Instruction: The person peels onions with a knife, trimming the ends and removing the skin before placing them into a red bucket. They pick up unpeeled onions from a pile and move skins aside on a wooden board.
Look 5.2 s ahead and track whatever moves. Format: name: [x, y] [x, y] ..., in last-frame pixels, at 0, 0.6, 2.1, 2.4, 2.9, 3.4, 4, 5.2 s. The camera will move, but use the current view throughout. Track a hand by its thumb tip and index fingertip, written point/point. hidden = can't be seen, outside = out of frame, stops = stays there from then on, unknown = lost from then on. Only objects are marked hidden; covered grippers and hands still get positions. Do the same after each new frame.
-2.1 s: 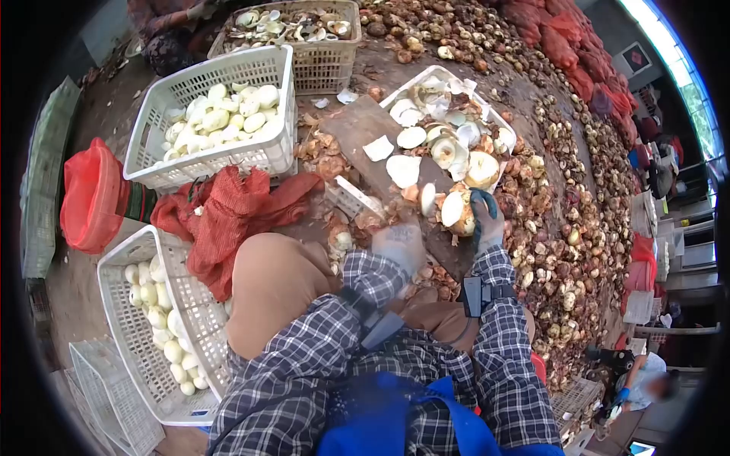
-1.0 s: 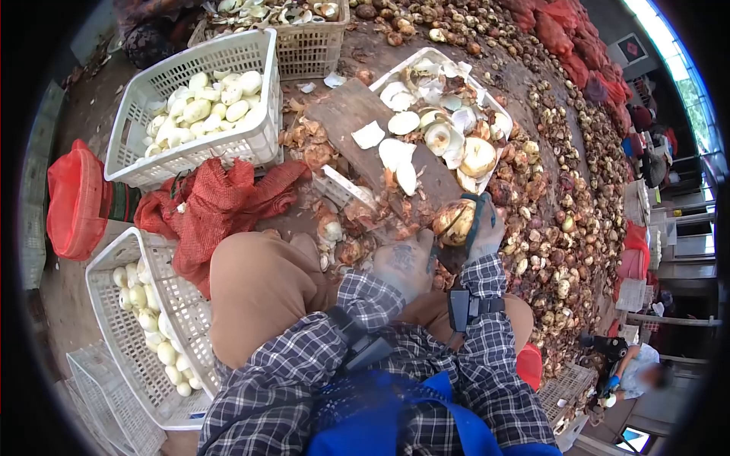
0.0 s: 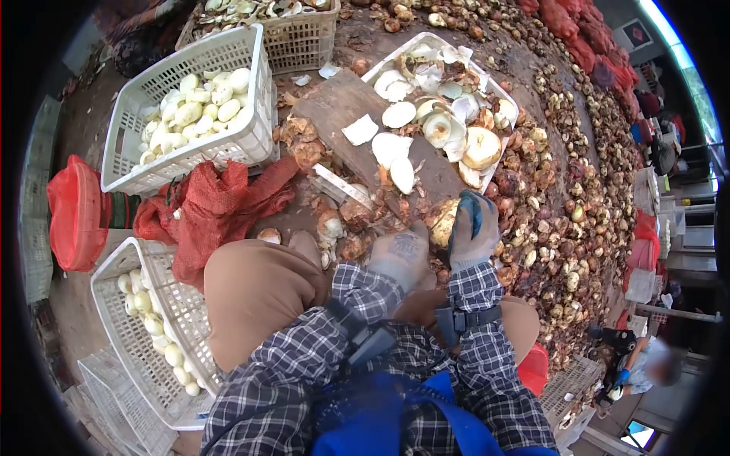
large onion: [448, 222] [446, 226] [515, 220] [529, 225] [530, 227] [547, 215] [519, 211] [520, 212]
knife with wooden handle: hidden [416, 224] [431, 173] [470, 238] [480, 238] [462, 256] [477, 233] [478, 234]
left hand: [424, 256]/[412, 232] [415, 250]/[406, 232] [436, 208]/[426, 190] [446, 275]/[458, 236] [451, 282]/[462, 243] [444, 285]/[455, 257] [440, 269]/[455, 223] [438, 262]/[456, 216]
right hand: [465, 206]/[473, 192] [431, 238]/[462, 194] [531, 246]/[523, 185] [539, 268]/[540, 186] [543, 267]/[547, 186] [575, 246]/[569, 202] [551, 234]/[539, 199] [549, 236]/[540, 201]

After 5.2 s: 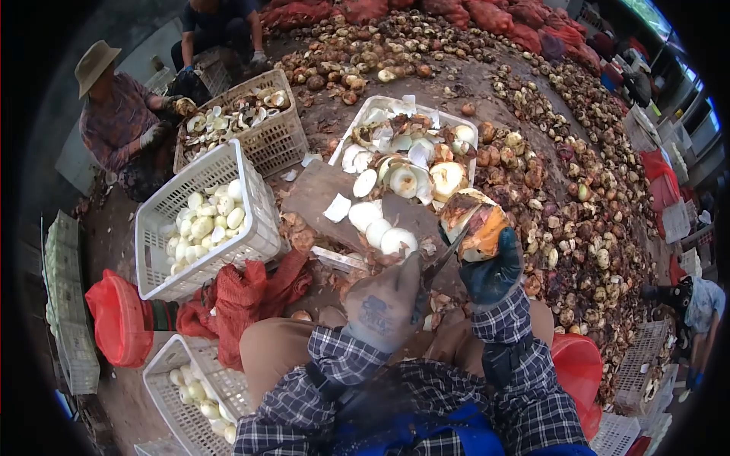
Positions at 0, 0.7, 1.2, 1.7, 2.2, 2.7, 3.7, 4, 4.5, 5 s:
large onion: [473, 225] [488, 221] [491, 225] [482, 227] [478, 226] [472, 234] [453, 259] [457, 253] [459, 253] [450, 254]
knife with wooden handle: [440, 260] [429, 253] [439, 257] [436, 259] [415, 260] [393, 222] [397, 255] [430, 287] [421, 282] [410, 275]
left hand: [415, 295]/[412, 252] [408, 292]/[408, 255] [414, 303]/[416, 258] [410, 304]/[409, 258] [408, 289]/[402, 252] [414, 267]/[396, 230] [393, 266]/[382, 245] [397, 299]/[402, 266] [376, 289]/[388, 254] [374, 286]/[381, 247]
right hand: [508, 234]/[491, 206] [473, 256]/[511, 190] [501, 264]/[505, 190] [489, 267]/[496, 193] [443, 259]/[506, 191] [510, 238]/[474, 202] [493, 250]/[457, 230] [493, 240]/[471, 225] [496, 233]/[474, 223] [469, 247]/[453, 223]

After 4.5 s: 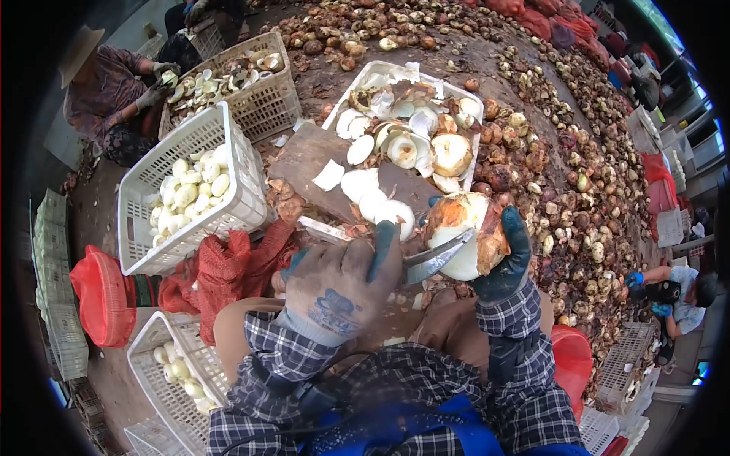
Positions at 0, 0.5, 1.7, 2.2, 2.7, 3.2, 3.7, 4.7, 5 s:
large onion: [465, 234] [456, 233] [461, 233] [462, 230] [471, 228] [481, 227] [464, 223] [452, 235] [456, 228]
knife with wooden handle: [424, 264] [411, 255] [419, 268] [418, 265] [396, 232] [419, 257] [402, 249] [390, 246] [416, 263]
left hand: [372, 270]/[388, 231] [369, 266]/[380, 222] [379, 286]/[397, 238] [372, 291]/[396, 241] [373, 265]/[376, 227] [385, 288]/[404, 251] [377, 280]/[379, 236] [385, 280]/[389, 239] [394, 289]/[400, 242]
right hand: [508, 214]/[484, 201] [479, 228]/[461, 199] [478, 246]/[472, 204] [444, 256]/[475, 187] [438, 261]/[505, 179] [447, 260]/[514, 178] [437, 249]/[498, 178] [454, 245]/[460, 192] [488, 230]/[466, 195]

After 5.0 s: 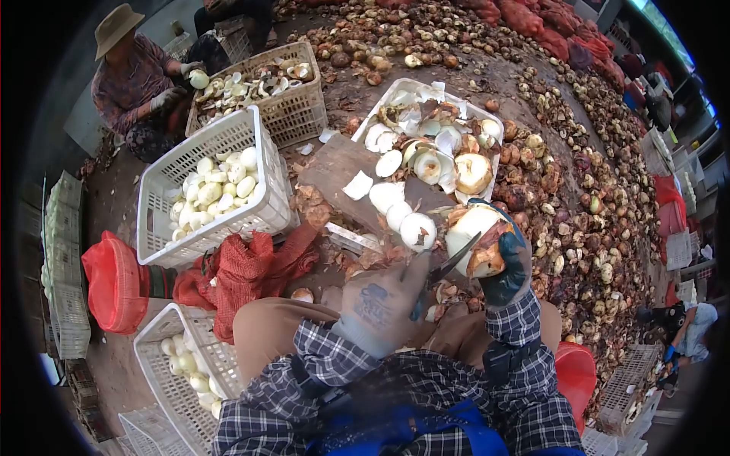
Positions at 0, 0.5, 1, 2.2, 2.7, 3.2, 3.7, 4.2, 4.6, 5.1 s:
large onion: [478, 241] [476, 245] [478, 252] [478, 254] [482, 247] [491, 249] [487, 242] [488, 239] [489, 244] [453, 243]
knife with wooden handle: [441, 270] [430, 254] [447, 273] [416, 254] [450, 271] [413, 228] [453, 268] [454, 262] [433, 245] [407, 221]
left hand: [420, 293]/[428, 250] [404, 285]/[408, 241] [407, 289]/[424, 251] [415, 274]/[412, 252] [426, 291]/[425, 251] [425, 266]/[419, 251] [431, 294]/[435, 247] [434, 282]/[437, 245] [428, 265]/[424, 236] [420, 249]/[418, 241]
right hand: [506, 243]/[488, 211] [504, 244]/[482, 217] [483, 276]/[483, 206] [488, 289]/[492, 201] [499, 284]/[502, 202] [531, 260]/[499, 214] [509, 255]/[500, 218] [508, 252]/[503, 215] [513, 256]/[504, 211] [464, 237]/[467, 211]

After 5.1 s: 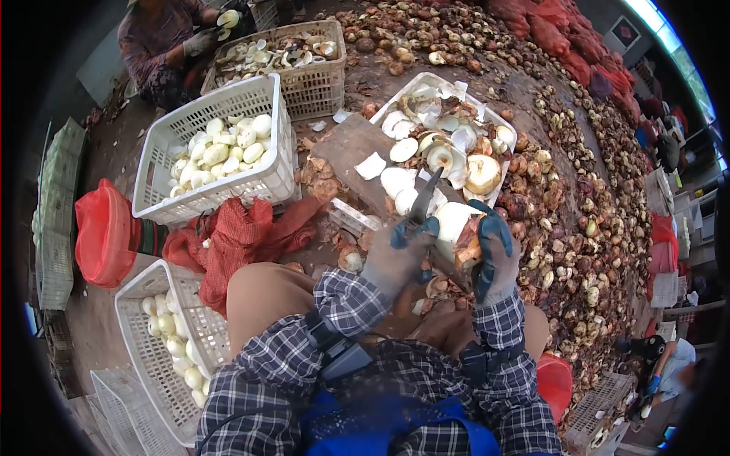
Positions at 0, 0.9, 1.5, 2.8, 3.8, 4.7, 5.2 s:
large onion: [461, 234] [470, 247] [491, 236] [466, 242] [489, 228] [483, 230] [471, 230]
knife with wooden handle: [420, 205] [418, 200] [455, 248] [412, 244] [464, 252] [441, 217] [429, 225]
left hand: [428, 235]/[426, 227] [415, 229]/[412, 200] [416, 262]/[430, 216] [406, 226]/[420, 223] [437, 273]/[450, 230] [423, 253]/[438, 208] [406, 254]/[421, 211]
right hand: [474, 229]/[477, 206] [478, 258]/[478, 207] [516, 242]/[496, 213] [456, 273]/[477, 195] [517, 232]/[494, 205] [503, 235]/[490, 207] [495, 227]/[470, 210]

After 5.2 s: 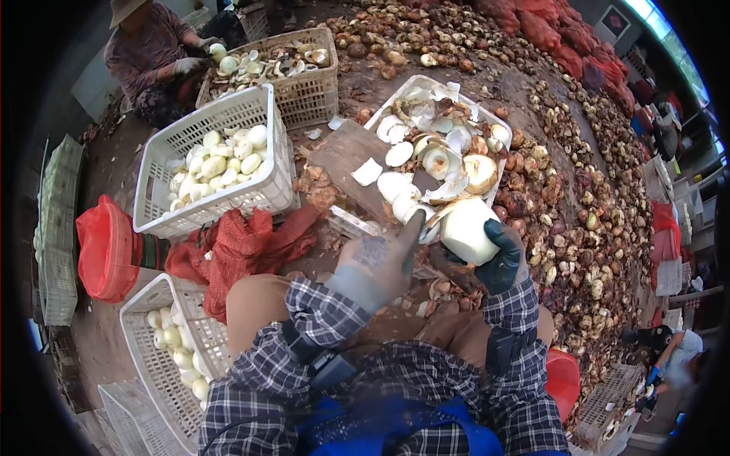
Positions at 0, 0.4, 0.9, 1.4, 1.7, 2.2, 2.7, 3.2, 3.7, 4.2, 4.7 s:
large onion: [469, 230] [469, 245] [441, 234] [464, 233] [472, 227] [472, 227] [467, 241] [447, 225] [470, 228] [471, 234] [453, 249]
knife with wooden handle: [427, 228] [404, 217] [402, 235] [427, 225] [450, 243] [432, 225] [402, 236] [395, 221] [428, 232] [411, 221] [414, 243]
left hand: [405, 258]/[418, 214] [406, 253]/[411, 240] [407, 225]/[415, 221] [428, 249]/[426, 213] [419, 268]/[429, 227] [416, 255]/[426, 208] [409, 243]/[414, 239] [419, 234]/[408, 224] [421, 254]/[426, 219] [420, 248]/[417, 228] [418, 229]/[426, 223]
right hand: [493, 226]/[467, 210] [499, 245]/[463, 218] [454, 252]/[465, 203] [497, 221]/[468, 201] [507, 215]/[477, 197] [478, 235]/[477, 201] [485, 244]/[469, 198] [446, 241]/[455, 209] [471, 234]/[470, 214] [474, 242]/[476, 207] [437, 286]/[474, 196]

